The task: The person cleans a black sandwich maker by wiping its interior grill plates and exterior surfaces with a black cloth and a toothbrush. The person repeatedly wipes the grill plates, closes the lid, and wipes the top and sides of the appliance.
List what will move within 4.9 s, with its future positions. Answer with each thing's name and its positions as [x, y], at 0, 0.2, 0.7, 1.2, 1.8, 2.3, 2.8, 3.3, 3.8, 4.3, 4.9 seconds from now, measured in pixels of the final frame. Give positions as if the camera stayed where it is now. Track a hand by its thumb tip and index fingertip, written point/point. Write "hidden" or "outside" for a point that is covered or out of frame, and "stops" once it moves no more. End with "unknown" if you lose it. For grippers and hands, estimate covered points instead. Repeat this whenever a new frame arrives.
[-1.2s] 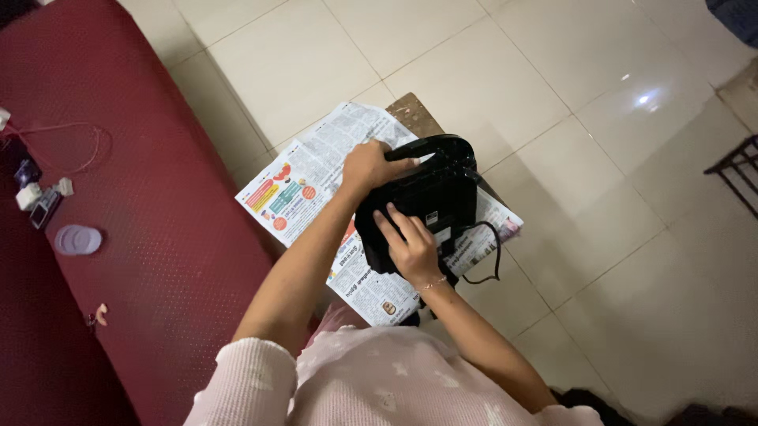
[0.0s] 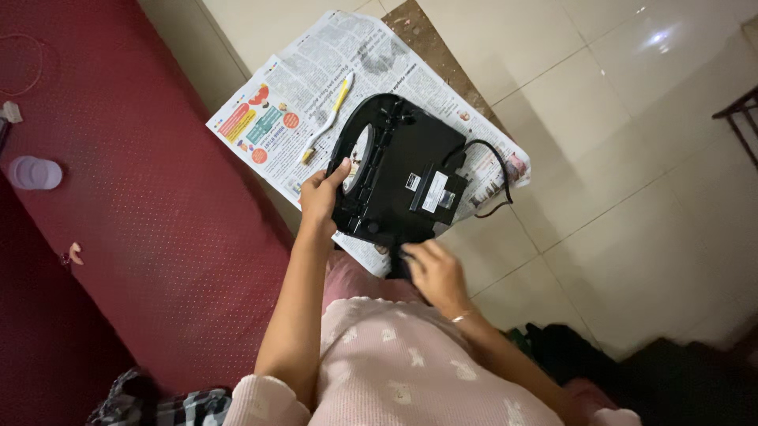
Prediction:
black sandwich maker: [396, 169] [396, 171] [399, 171] [403, 178] [404, 180] [405, 180] [404, 177] [401, 178] [398, 178] [405, 184] [412, 186]
black cloth: [400, 263] [434, 246] [425, 244] [461, 261] [485, 266] [429, 245] [397, 224] [424, 198] [436, 184] [469, 200] [467, 181]
left hand: [346, 163]/[347, 175] [347, 163]/[347, 179] [348, 163]/[344, 179] [349, 168]/[344, 183] [352, 171]/[347, 189] [354, 170]/[344, 190] [351, 169]/[345, 177] [339, 169]/[345, 179] [342, 168]/[340, 181] [350, 170]/[347, 187] [360, 172]/[351, 194]
right hand: [410, 255]/[410, 244] [435, 217]/[442, 205] [435, 258]/[435, 246] [468, 259]/[471, 245] [503, 266]/[496, 243] [405, 246]/[401, 233] [401, 220]/[397, 215] [418, 175]/[417, 162] [439, 168]/[451, 159] [491, 165]/[493, 161] [465, 167]/[483, 158]

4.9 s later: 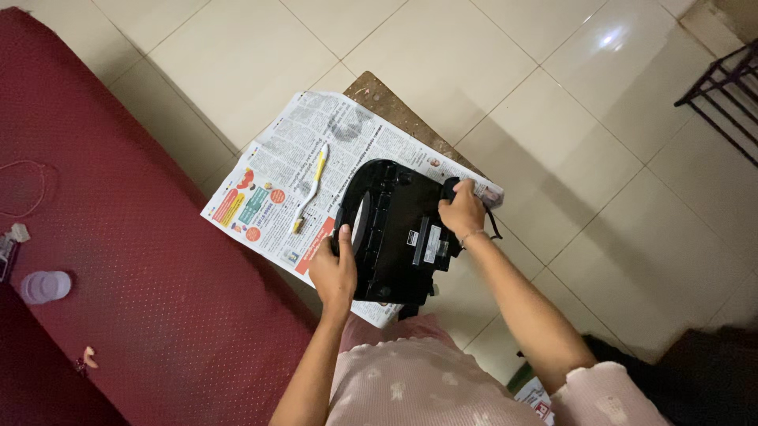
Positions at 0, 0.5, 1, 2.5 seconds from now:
black cloth: [451, 213] [451, 217] [480, 229] [405, 242]
left hand: [344, 228]/[341, 249] [340, 228]/[340, 247] [340, 227]/[338, 248] [325, 228]/[337, 251]
right hand: [446, 200]/[461, 188] [446, 209]/[452, 197] [502, 182]/[511, 180] [401, 221]/[391, 206]

